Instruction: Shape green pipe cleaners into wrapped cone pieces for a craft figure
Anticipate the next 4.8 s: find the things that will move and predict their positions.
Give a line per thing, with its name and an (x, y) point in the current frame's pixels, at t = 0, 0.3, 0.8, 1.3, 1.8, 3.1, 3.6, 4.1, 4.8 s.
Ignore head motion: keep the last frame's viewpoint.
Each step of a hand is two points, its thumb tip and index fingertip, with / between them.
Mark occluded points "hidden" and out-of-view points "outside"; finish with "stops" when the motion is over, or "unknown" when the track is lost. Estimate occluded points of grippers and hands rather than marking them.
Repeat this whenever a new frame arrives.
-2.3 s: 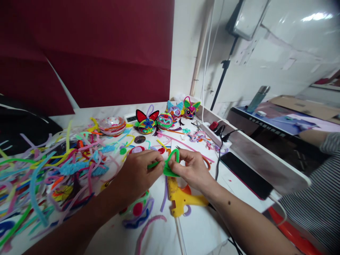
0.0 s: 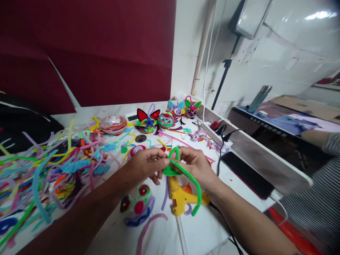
green pipe cleaner cone: (172, 165) (172, 165) (172, 164) (170, 161) (169, 158) (169, 161) (168, 162) (167, 163) (168, 165)
left hand: (172, 161)/(168, 165) (172, 160)/(169, 165) (172, 160)/(169, 163) (169, 156)/(165, 160) (167, 154)/(165, 158) (172, 155)/(171, 161) (171, 155)/(171, 160) (172, 156)/(172, 157) (173, 164)/(174, 163)
right hand: (168, 164)/(174, 165) (168, 164)/(174, 162) (171, 164)/(174, 159) (170, 165)/(176, 145) (175, 153)/(177, 158) (174, 155)/(173, 159) (174, 156)/(173, 158) (173, 157)/(173, 159) (174, 161)/(174, 163)

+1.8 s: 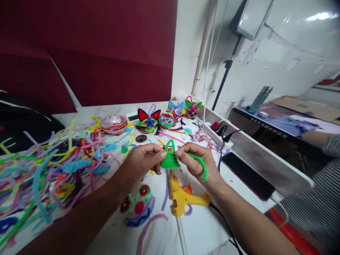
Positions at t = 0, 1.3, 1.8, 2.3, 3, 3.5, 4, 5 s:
green pipe cleaner cone: (170, 158) (170, 161) (169, 162) (168, 163) (168, 166) (163, 156) (167, 158) (168, 157)
left hand: (167, 154)/(165, 159) (173, 156)/(172, 162) (172, 155)/(172, 160) (173, 156)/(172, 158) (174, 164)/(174, 163) (166, 151)/(163, 154) (168, 156)/(166, 161) (169, 156)/(166, 164)
right hand: (176, 153)/(177, 158) (175, 156)/(174, 159) (175, 157)/(174, 159) (174, 157)/(173, 159) (175, 161)/(175, 163) (185, 150)/(190, 143) (176, 158)/(172, 156) (175, 157)/(171, 156)

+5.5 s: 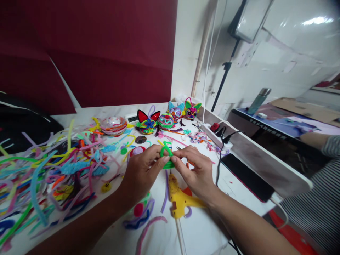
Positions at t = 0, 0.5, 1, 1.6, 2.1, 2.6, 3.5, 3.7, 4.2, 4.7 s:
green pipe cleaner cone: (167, 159) (167, 160) (167, 161) (170, 159) (169, 160) (170, 160) (168, 161) (168, 161) (167, 162) (165, 167)
left hand: (169, 158)/(168, 158) (168, 158)/(168, 154) (168, 159)/(167, 157) (170, 156)/(169, 151) (168, 155)/(166, 155) (168, 154)/(167, 155) (167, 156)/(154, 150) (163, 158)/(151, 153) (167, 161)/(165, 163) (163, 158)/(160, 163)
right hand: (173, 159)/(171, 157) (174, 160)/(171, 160) (173, 161)/(172, 162) (176, 158)/(174, 160) (174, 156)/(172, 157) (174, 155)/(175, 159) (173, 156)/(172, 158) (173, 156)/(172, 158) (172, 159)/(172, 161) (171, 163)/(172, 165)

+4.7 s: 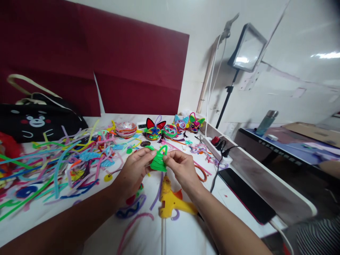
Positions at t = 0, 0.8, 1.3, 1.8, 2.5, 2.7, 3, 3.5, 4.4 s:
green pipe cleaner cone: (159, 161) (160, 168) (161, 169) (161, 169) (160, 171) (161, 170) (160, 169) stops
left hand: (158, 152)/(156, 157) (160, 156)/(157, 159) (161, 156)/(157, 160) (161, 159)/(157, 162) (160, 165)/(160, 170) (161, 160)/(162, 158) (164, 160)/(160, 159) (164, 160)/(160, 161) (162, 161)/(159, 165)
right hand: (164, 158)/(165, 161) (163, 162)/(164, 166) (163, 162)/(165, 167) (164, 163)/(165, 167) (161, 167)/(164, 170) (163, 163)/(163, 167) (162, 163)/(163, 166) (160, 166)/(163, 168) (160, 168)/(166, 157)

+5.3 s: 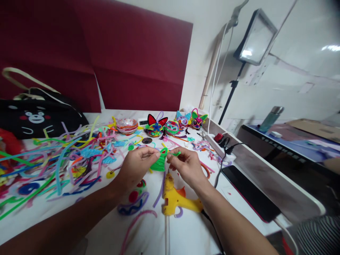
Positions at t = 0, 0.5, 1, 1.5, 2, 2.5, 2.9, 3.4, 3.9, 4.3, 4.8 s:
green pipe cleaner cone: (160, 162) (160, 163) (160, 162) (160, 162) (161, 163) (160, 165) (159, 164) (159, 164) (159, 166) (160, 172) (159, 166)
left hand: (162, 155)/(162, 156) (164, 155)/(162, 155) (162, 154)/(161, 155) (162, 154)/(161, 154) (164, 155)/(163, 156) (166, 155)/(163, 160) (165, 156)/(162, 159) (165, 156)/(162, 159) (167, 157)/(165, 162) (171, 163)/(168, 170) (166, 158)/(160, 157)
right hand: (167, 155)/(168, 158) (167, 157)/(169, 161) (167, 157)/(168, 161) (167, 158)/(168, 158) (168, 159)/(169, 159) (166, 159)/(166, 160) (168, 160)/(166, 160) (165, 160)/(166, 160) (165, 159)/(167, 161) (165, 165)/(168, 164) (163, 157)/(165, 160)

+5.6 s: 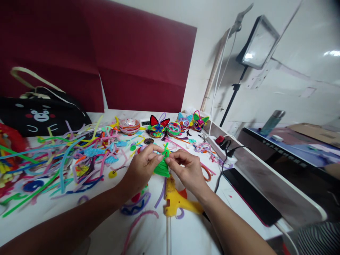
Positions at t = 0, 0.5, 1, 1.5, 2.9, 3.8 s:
green pipe cleaner cone: (163, 166) (163, 168) (163, 164) (164, 166) (167, 172) (166, 172)
left hand: (164, 156)/(164, 156) (164, 157)/(164, 155) (167, 155)/(166, 152) (166, 158)/(161, 159) (166, 159)/(161, 163) (167, 159)/(165, 159)
right hand: (167, 160)/(167, 162) (168, 160)/(168, 165) (169, 158)/(169, 162) (167, 160)/(170, 164) (169, 162)/(173, 167) (168, 162)/(171, 167)

